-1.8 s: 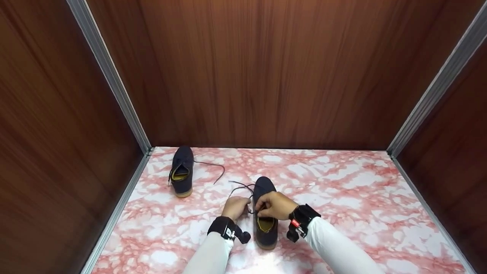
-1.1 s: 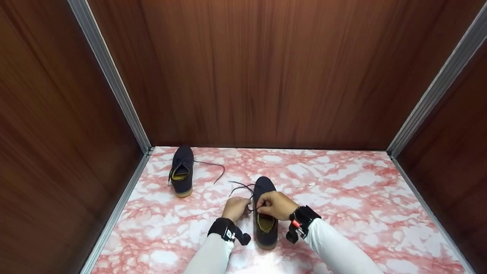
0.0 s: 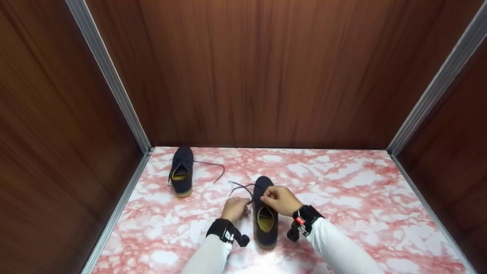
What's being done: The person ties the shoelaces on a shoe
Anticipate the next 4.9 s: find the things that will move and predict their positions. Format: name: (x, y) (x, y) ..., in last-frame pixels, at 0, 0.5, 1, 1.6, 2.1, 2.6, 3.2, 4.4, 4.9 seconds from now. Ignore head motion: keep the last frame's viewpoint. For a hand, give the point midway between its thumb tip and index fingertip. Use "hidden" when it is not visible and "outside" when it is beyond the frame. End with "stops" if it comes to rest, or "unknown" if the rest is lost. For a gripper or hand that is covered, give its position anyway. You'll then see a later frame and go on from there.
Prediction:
left hand: (252, 200) (235, 192) (233, 189) (235, 191) (233, 194) (235, 198) (236, 200) (265, 204) (255, 191)
right hand: (267, 198) (267, 197) (267, 197) (267, 197) (266, 197) (267, 196) (272, 190) (278, 190) (278, 189)

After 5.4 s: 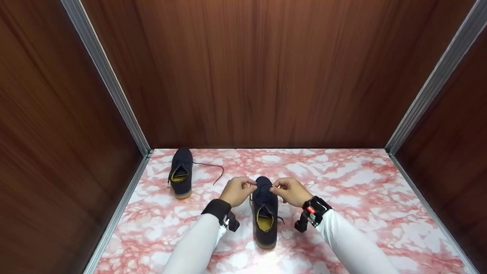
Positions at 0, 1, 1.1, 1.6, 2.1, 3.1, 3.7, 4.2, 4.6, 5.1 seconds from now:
left hand: (260, 183) (263, 184) (263, 185) (260, 184) (257, 184) (251, 189) (254, 190) (268, 186) (264, 192) (262, 196)
right hand: (275, 189) (275, 194) (274, 198) (270, 210) (273, 206) (296, 213) (277, 209) (274, 208) (275, 206) (276, 202)

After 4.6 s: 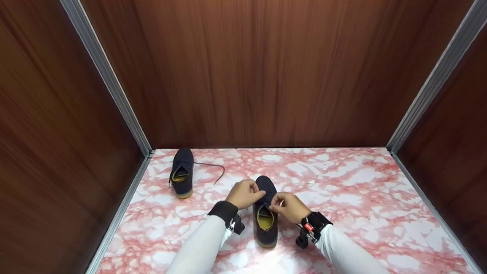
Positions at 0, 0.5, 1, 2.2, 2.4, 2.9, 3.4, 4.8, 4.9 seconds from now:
left hand: (264, 191) (262, 196) (262, 197) (265, 195) (265, 199) (265, 201) (267, 201) (267, 195) (267, 195)
right hand: (275, 205) (276, 201) (275, 198) (269, 195) (270, 195) (270, 197) (272, 198) stops

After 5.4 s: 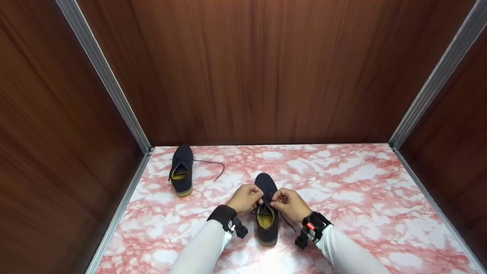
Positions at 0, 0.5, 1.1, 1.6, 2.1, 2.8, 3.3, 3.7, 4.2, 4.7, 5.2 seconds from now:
left hand: (266, 193) (265, 192) (264, 192) (257, 190) (253, 192) (259, 192) (255, 195) (255, 196) (253, 193) (249, 194) (248, 196)
right hand: (275, 201) (275, 205) (274, 205) (283, 197) (290, 197) (288, 197) (293, 195) (295, 197) (295, 197) (298, 197) (300, 198)

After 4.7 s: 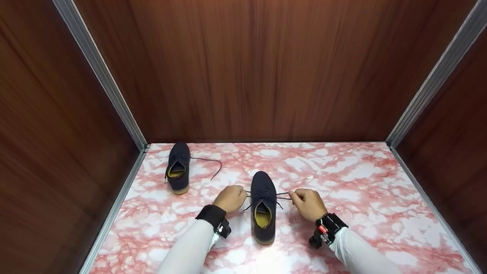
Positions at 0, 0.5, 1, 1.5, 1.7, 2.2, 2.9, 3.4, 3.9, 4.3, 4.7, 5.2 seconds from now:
left hand: (246, 192) (246, 194) (242, 197) (243, 199) (243, 199) (245, 199) (248, 200) (245, 199) (247, 200) (252, 200) (257, 205) (258, 206)
right hand: (296, 196) (298, 197) (299, 200) (301, 200) (301, 200) (299, 201) (298, 200) (299, 200) (297, 199) (283, 200) (279, 203) (279, 209)

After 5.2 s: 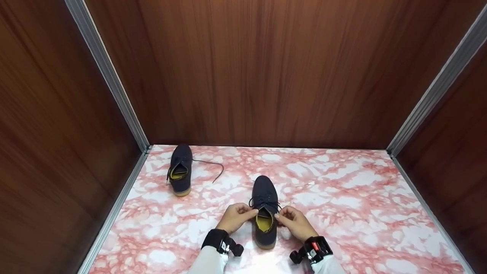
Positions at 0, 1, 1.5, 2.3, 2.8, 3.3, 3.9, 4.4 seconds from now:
navy shoe with yellow lining: (265, 212) (265, 212) (271, 207) (280, 181) (280, 181) (280, 178) stops
left hand: (259, 210) (260, 211) (267, 205) (279, 187) (281, 191) (280, 191) (282, 196) (281, 195)
right hand: (280, 214) (280, 216) (283, 212) (295, 183) (295, 186) stops

